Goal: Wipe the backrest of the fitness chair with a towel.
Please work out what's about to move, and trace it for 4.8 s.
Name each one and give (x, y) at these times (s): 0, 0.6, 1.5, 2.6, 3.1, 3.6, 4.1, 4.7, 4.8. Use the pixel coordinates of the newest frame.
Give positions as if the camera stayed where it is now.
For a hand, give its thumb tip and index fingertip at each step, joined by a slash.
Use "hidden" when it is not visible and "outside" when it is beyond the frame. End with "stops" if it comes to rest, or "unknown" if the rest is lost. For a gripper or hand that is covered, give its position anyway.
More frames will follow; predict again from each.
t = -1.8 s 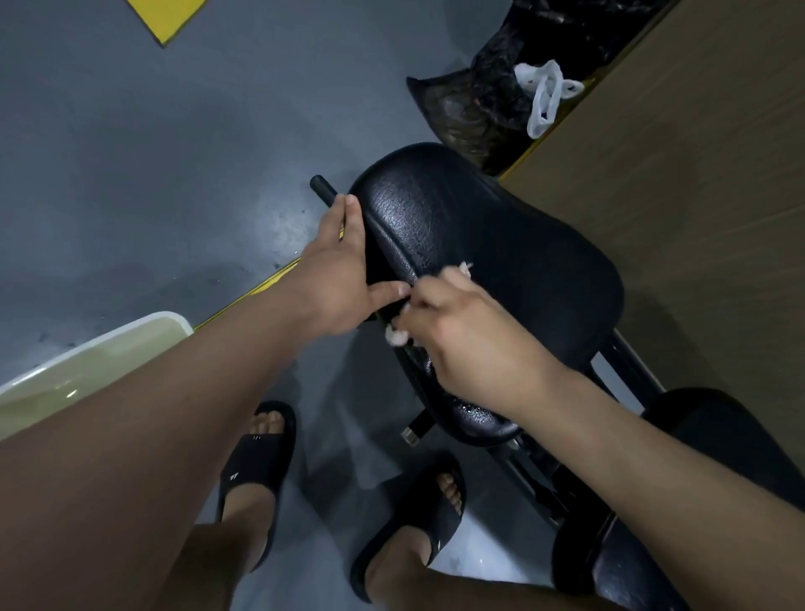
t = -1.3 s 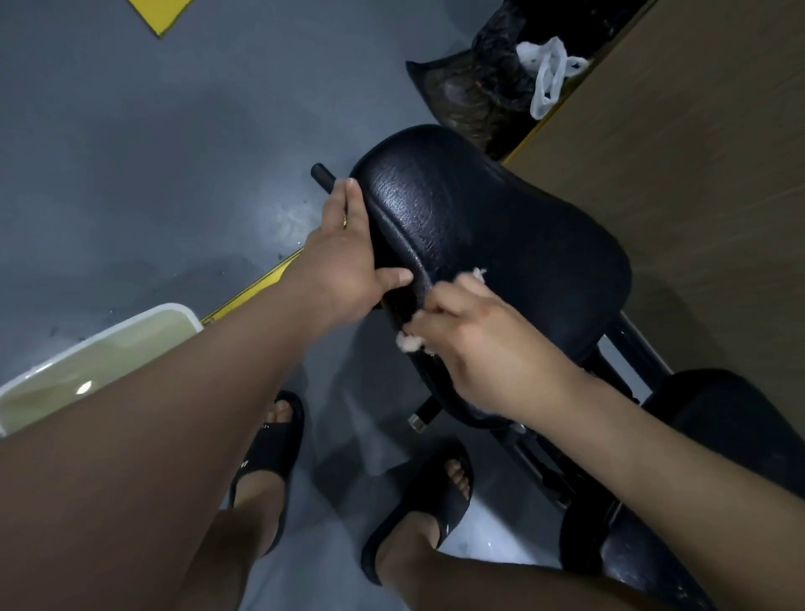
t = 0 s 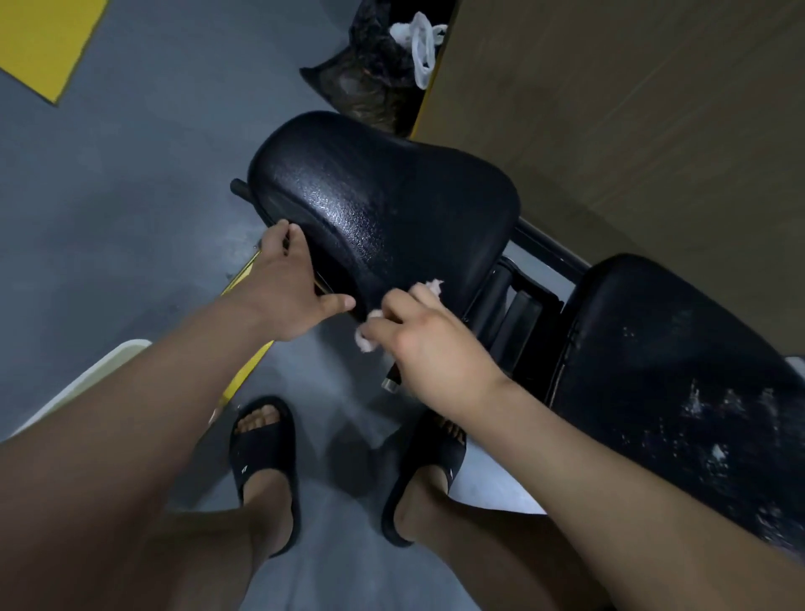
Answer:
small pale pink towel: (369, 335) (432, 331) (402, 351) (471, 233) (464, 238) (472, 261) (469, 253) (432, 238) (414, 273)
left hand: (350, 296)/(284, 220) (390, 293)/(321, 243) (394, 298)/(322, 249) (397, 296)/(324, 252) (396, 300)/(321, 248) stops
right hand: (402, 338)/(374, 344) (458, 344)/(435, 323) (432, 356)/(406, 343) (488, 238)/(475, 233) (478, 228)/(467, 232) (483, 231)/(481, 234) (470, 252)/(477, 227) (453, 249)/(441, 243) (437, 287)/(418, 263)

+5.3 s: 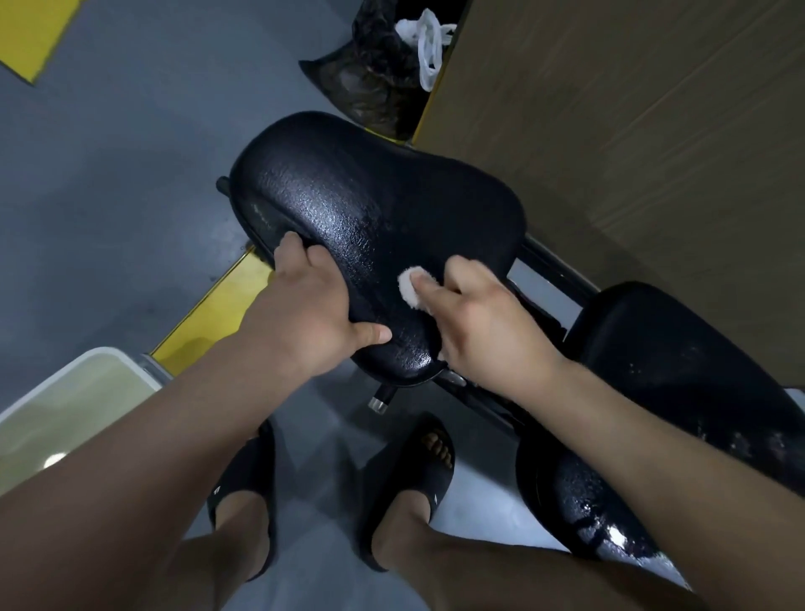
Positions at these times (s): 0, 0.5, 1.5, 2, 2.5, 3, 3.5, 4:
small pale pink towel: (411, 286) (384, 307) (386, 356) (409, 285) (404, 210) (390, 192) (367, 193) (335, 217)
left hand: (389, 330)/(319, 266) (387, 337)/(319, 268) (354, 335)/(283, 212) (356, 340)/(288, 217) (339, 339)/(294, 230) (334, 324)/(287, 220) stops
right hand: (439, 298)/(416, 272) (419, 325)/(384, 301) (420, 360)/(381, 332) (436, 299)/(413, 275) (413, 218)/(402, 208) (402, 209)/(393, 193) (385, 214)/(369, 195) (358, 229)/(335, 212)

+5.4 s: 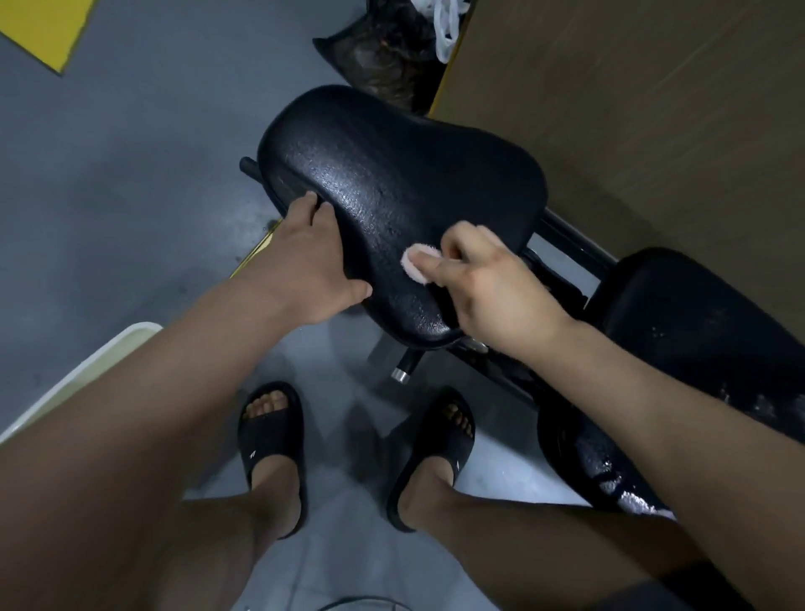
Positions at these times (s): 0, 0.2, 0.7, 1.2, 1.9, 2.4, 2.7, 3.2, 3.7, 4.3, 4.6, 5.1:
small pale pink towel: (418, 262) (421, 353) (502, 254) (513, 266) (505, 272) (498, 283) (527, 240) (547, 203) (482, 230) (439, 358) (399, 361) (354, 343)
left hand: (370, 285)/(319, 193) (380, 296)/(321, 200) (387, 297)/(322, 200) (407, 293)/(364, 205) (486, 276)/(492, 216) (480, 277)/(496, 216) (484, 277)/(498, 215) (491, 273)/(502, 209) (453, 256)/(440, 199) (451, 339)/(410, 334) (383, 354)/(358, 365) (367, 359)/(349, 322)
right hand: (437, 265)/(414, 247) (461, 348)/(415, 341) (514, 274)/(500, 254) (529, 250)/(512, 245) (520, 272)/(504, 261) (516, 273)/(495, 277) (548, 237)/(520, 239) (550, 184)/(528, 198) (498, 252)/(476, 227) (441, 323)/(453, 329) (447, 323)/(452, 338) (427, 278)/(441, 269)

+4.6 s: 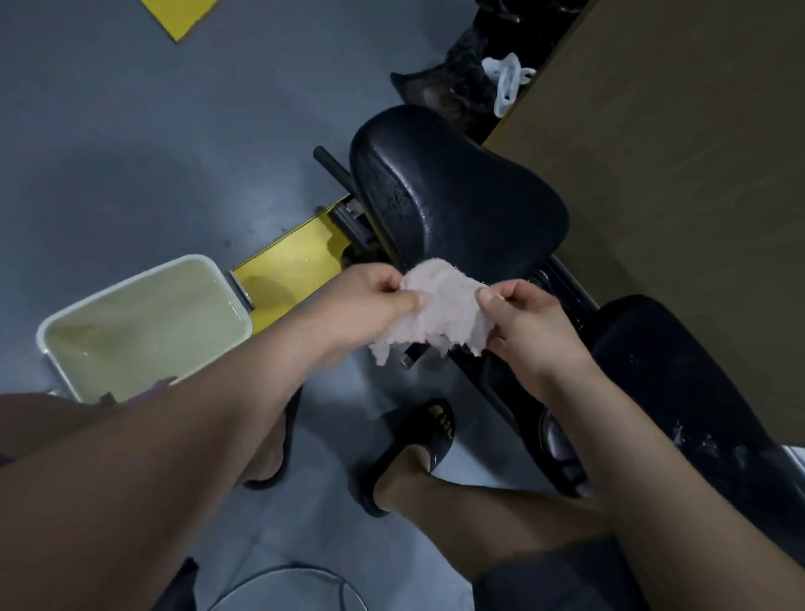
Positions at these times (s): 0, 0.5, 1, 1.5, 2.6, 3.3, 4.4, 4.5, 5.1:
small pale pink towel: (439, 309) (398, 297) (409, 276) (404, 262) (387, 229) (392, 228) (370, 191) (357, 166) (365, 170)
left hand: (431, 297)/(407, 304) (406, 310)/(396, 282) (426, 294)/(405, 271) (407, 256)/(401, 269) (395, 231)/(387, 225) (398, 228)/(393, 227) (374, 193)/(349, 184) (359, 172)/(340, 160) (383, 174)/(340, 157)
right hand: (481, 290)/(482, 301) (466, 261)/(476, 258) (459, 253)/(472, 253) (459, 255)/(473, 256) (448, 240)/(456, 216) stops

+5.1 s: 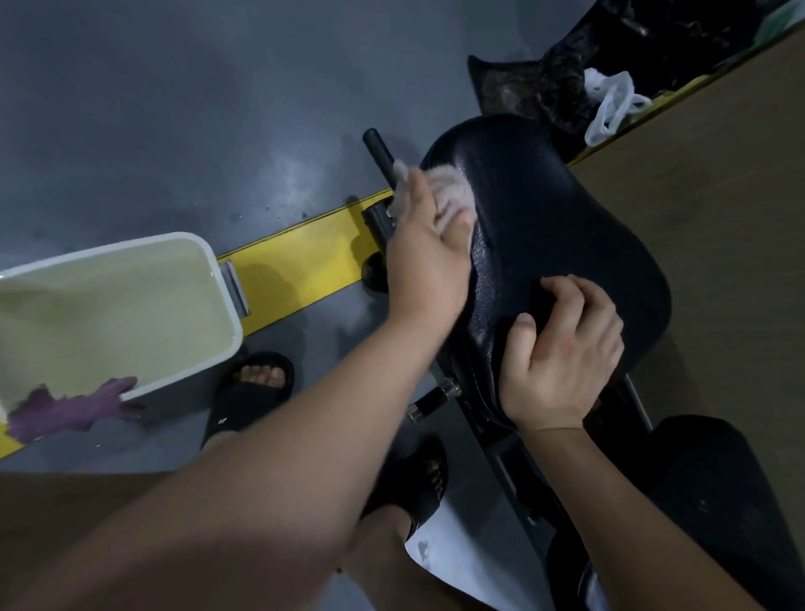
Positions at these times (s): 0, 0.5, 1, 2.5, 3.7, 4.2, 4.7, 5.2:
small pale pink towel: (443, 194) (444, 188) (443, 191) (496, 103) (496, 107) (529, 111) (557, 137) (573, 171)
left hand: (468, 208)/(413, 165) (468, 183)/(407, 166) (463, 183)/(439, 203) (493, 103)/(493, 106) (498, 110)/(496, 119) (532, 113)/(502, 129) (572, 142)/(550, 143) (590, 174)/(547, 166)
right hand: (530, 317)/(551, 285) (529, 316)/(550, 283) (532, 320)/(556, 285) (533, 302)/(565, 272) (527, 303)/(562, 275) (526, 305)/(558, 276) (520, 308)/(553, 276) (522, 310)/(553, 280)

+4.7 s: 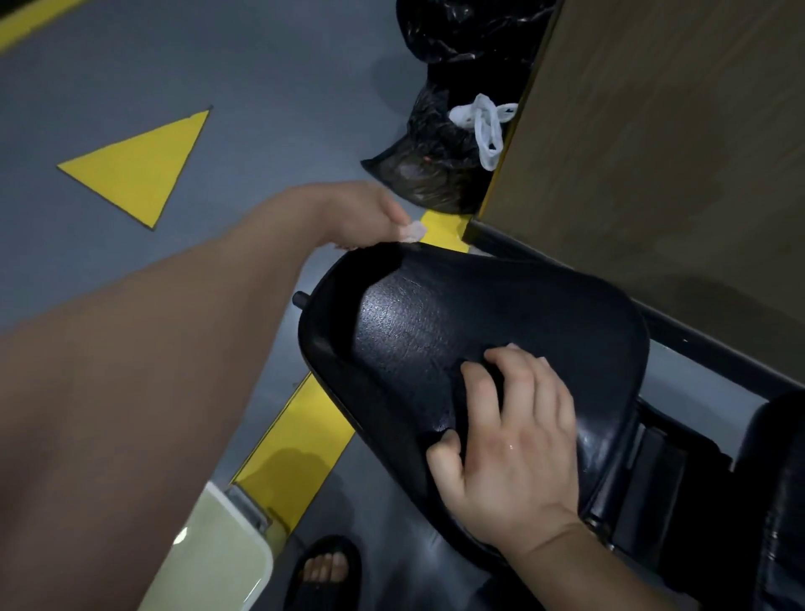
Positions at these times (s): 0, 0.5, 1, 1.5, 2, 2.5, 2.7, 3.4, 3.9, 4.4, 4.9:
small pale pink towel: (411, 232) (450, 244) (481, 248) (347, 253) (298, 368) (351, 357) (372, 374) (492, 560) (503, 598) (417, 355) (514, 532)
left hand: (424, 230)/(412, 237) (465, 239)/(426, 253) (477, 245)/(462, 260) (351, 251)/(362, 260) (288, 349)/(313, 374) (347, 414)/(352, 338) (363, 424)/(381, 348) outside/(541, 546) outside (420, 504)/(359, 388) (467, 527)/(363, 394)
right hand: (455, 432)/(477, 371) (458, 432)/(479, 375) (460, 433)/(478, 375) (462, 427)/(483, 370) (457, 422)/(481, 370) (460, 421)/(483, 377) (464, 428)/(476, 378) (607, 538)/(561, 487) (487, 579)/(450, 569) (447, 361)/(422, 358) (579, 559)/(519, 558)

